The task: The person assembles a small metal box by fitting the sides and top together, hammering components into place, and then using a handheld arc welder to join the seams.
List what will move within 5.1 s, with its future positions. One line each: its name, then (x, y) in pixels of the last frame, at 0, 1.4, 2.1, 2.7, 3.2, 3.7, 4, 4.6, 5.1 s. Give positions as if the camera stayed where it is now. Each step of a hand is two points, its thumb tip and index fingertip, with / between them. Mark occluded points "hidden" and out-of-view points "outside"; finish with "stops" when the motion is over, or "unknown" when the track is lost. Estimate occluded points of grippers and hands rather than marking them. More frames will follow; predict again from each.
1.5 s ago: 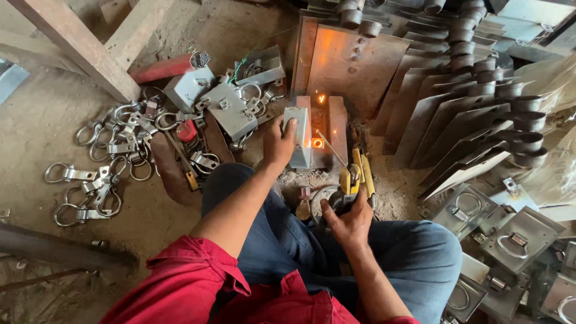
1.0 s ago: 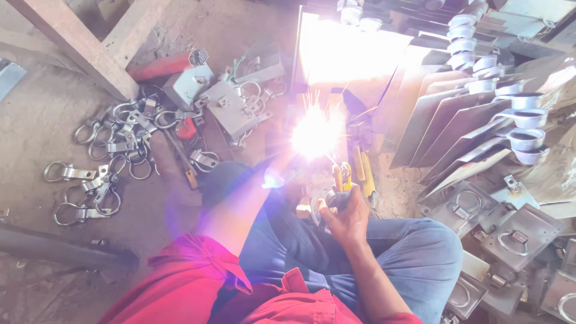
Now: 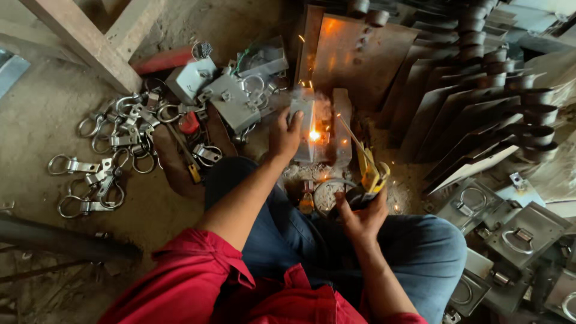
small galvanized metal box with tab: (303, 129) (301, 131) (295, 133) (297, 134) (298, 132) (294, 135) (296, 134) (300, 149) (297, 152)
yellow welding electrode holder with rod: (372, 177) (359, 184) (341, 177) (356, 184) (372, 179) (371, 180) (371, 180) (377, 176) (359, 168)
left hand: (301, 115)/(295, 108) (291, 102)/(279, 104) (288, 107)/(275, 108) (287, 106)/(273, 105) (286, 106)/(274, 106) (280, 107)/(271, 107) (275, 105)/(273, 107) (264, 136)/(274, 141) (264, 142)/(269, 147)
right hand: (339, 196)/(368, 181) (331, 202)/(356, 189) (319, 201)/(338, 193) (327, 200)/(350, 190) (340, 196)/(362, 188) (341, 197)/(362, 187) (340, 196)/(362, 187) (347, 189)/(359, 181) (331, 184)/(341, 177)

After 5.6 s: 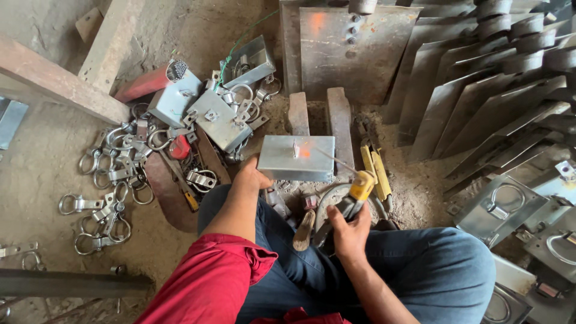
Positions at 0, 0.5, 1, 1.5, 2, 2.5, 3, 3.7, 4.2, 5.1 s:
small galvanized metal box with tab: (297, 157) (298, 157) (298, 157) (299, 156) (296, 158) (297, 157) (299, 156) (312, 149) stops
yellow welding electrode holder with rod: (361, 187) (355, 189) (355, 193) (356, 190) (357, 188) (353, 189) (375, 190) (358, 194) (357, 194) (364, 191)
left hand: (264, 150)/(267, 155) (263, 150)/(266, 155) (265, 150)/(267, 155) (265, 150)/(267, 154) (263, 151)/(267, 155) (263, 151)/(267, 154) (264, 148)/(268, 149) (279, 148)/(285, 144) stops
right hand: (329, 207)/(341, 202) (326, 211)/(339, 199) (327, 217)/(339, 202) (328, 214)/(343, 202) (328, 211)/(341, 201) (325, 214)/(338, 204) (340, 208)/(359, 202) (331, 211)/(352, 202) (329, 212)/(348, 204) (337, 207)/(355, 196)

